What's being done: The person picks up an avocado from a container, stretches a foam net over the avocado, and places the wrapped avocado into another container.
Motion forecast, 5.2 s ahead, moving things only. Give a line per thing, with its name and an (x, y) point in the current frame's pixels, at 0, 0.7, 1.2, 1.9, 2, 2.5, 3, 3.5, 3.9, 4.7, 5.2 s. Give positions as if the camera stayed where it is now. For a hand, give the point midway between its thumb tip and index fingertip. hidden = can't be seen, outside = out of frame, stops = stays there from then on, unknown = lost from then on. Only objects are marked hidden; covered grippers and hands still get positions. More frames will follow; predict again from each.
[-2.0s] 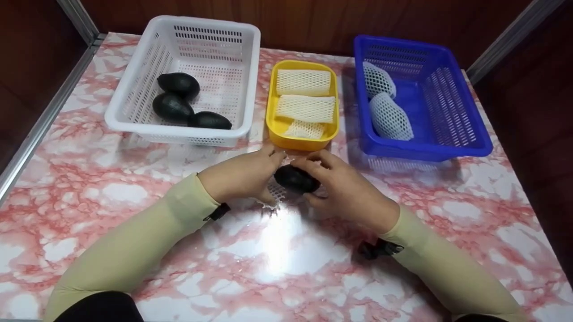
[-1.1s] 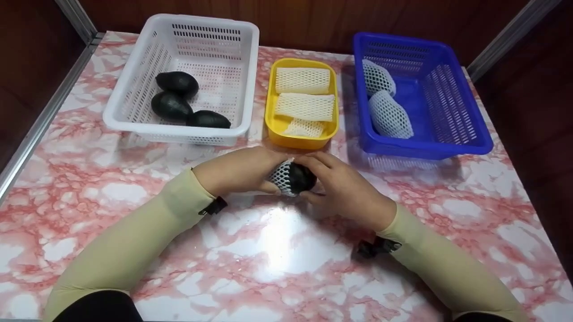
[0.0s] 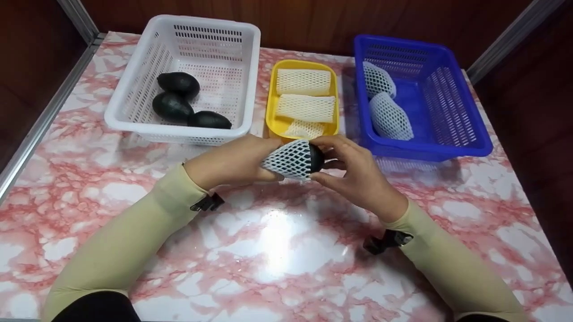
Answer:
dark green avocado: (303, 158) (293, 169) (301, 157) (295, 166) (294, 166) (293, 163) (296, 182) (299, 179) (326, 147) (327, 138) (330, 136)
white foam net: (289, 160) (290, 169) (295, 157) (298, 165) (299, 165) (297, 161) (300, 183) (299, 179) (323, 145) (325, 136) (327, 134)
left hand: (292, 166) (296, 179) (295, 162) (301, 171) (301, 173) (304, 168) (304, 187) (274, 203) (278, 203) stops
right hand: (315, 158) (310, 166) (323, 155) (321, 161) (318, 162) (329, 149) (302, 192) (311, 185) (342, 137) (340, 126) (341, 138)

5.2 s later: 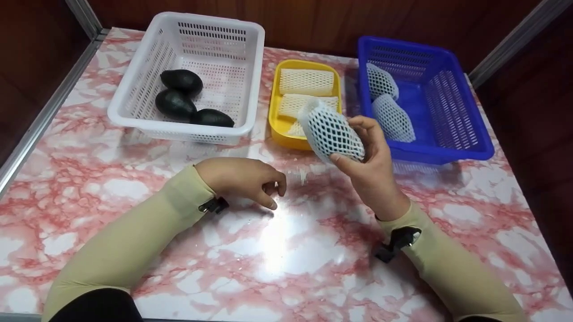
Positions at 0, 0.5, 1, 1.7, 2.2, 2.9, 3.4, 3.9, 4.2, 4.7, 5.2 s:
dark green avocado: (333, 136) (309, 162) (314, 156) (415, 60) (421, 78) (412, 100) stops
white foam net: (330, 134) (305, 162) (312, 156) (415, 59) (421, 78) (412, 100) stops
left hand: (281, 200) (279, 202) (280, 201) (282, 199) (283, 199) (283, 199) (283, 199) (282, 199) (282, 200) (282, 200) (286, 184)
right hand: (344, 138) (322, 171) (327, 163) (423, 58) (426, 73) (418, 100) (395, 67) (315, 169) (306, 194) stops

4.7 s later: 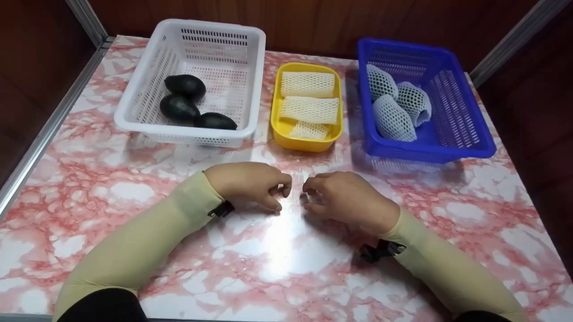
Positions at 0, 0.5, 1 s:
left hand: (285, 201) (288, 185) (252, 82)

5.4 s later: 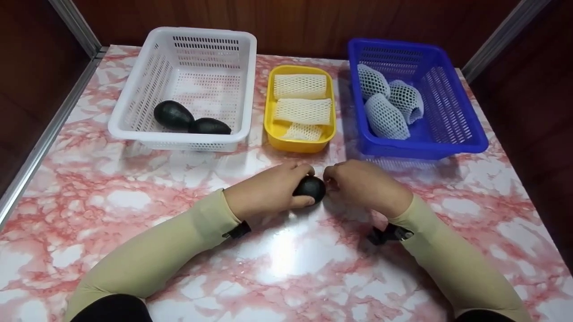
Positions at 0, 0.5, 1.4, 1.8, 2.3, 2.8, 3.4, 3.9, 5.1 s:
white foam net: (300, 86) (300, 86) (300, 86) (300, 86) (300, 86) (320, 82) (324, 78) (350, 64) (266, 197)
left hand: (317, 185) (307, 175) (302, 142) (313, 90) (310, 76) (305, 85) (309, 77) (308, 72) (257, 201)
right hand: (334, 190) (320, 173) (315, 189) stops

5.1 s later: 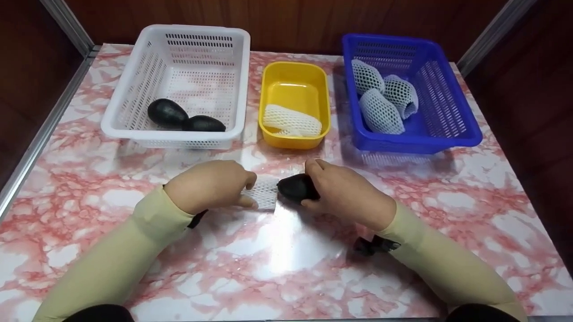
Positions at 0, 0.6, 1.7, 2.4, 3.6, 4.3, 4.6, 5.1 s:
dark green avocado: (299, 188) (298, 189) (299, 188) (299, 189) (301, 187) (285, 184) stops
left hand: (253, 198) (272, 199) (264, 194) (263, 183) (269, 189) (274, 183) (282, 175) (274, 188)
right hand: (309, 188) (309, 187) (309, 187) (308, 189) (310, 188) (290, 185) stops

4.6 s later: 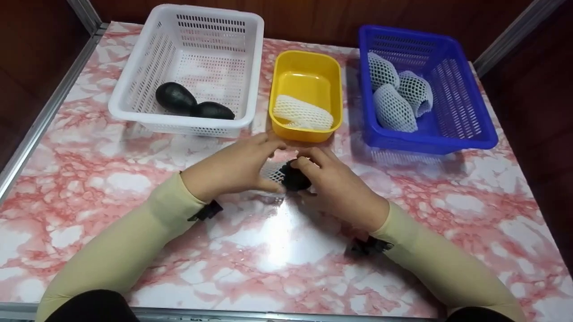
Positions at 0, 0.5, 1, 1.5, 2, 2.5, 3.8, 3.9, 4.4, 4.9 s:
dark green avocado: (295, 176) (292, 176) (287, 175) (299, 160) (288, 160) (286, 169) (293, 174) (292, 174) (297, 166) (313, 146)
white foam net: (274, 177) (278, 176) (281, 176) (283, 160) (281, 161) (284, 169) (296, 175) (295, 175) (298, 166) (309, 145)
left hand: (290, 167) (282, 180) (302, 174) (290, 163) (290, 167) (292, 175) (296, 176) (297, 177) (296, 175) (289, 185)
right hand: (298, 179) (299, 176) (299, 178) (309, 162) (305, 160) (306, 168) (292, 181) (293, 181) (304, 171) (325, 140)

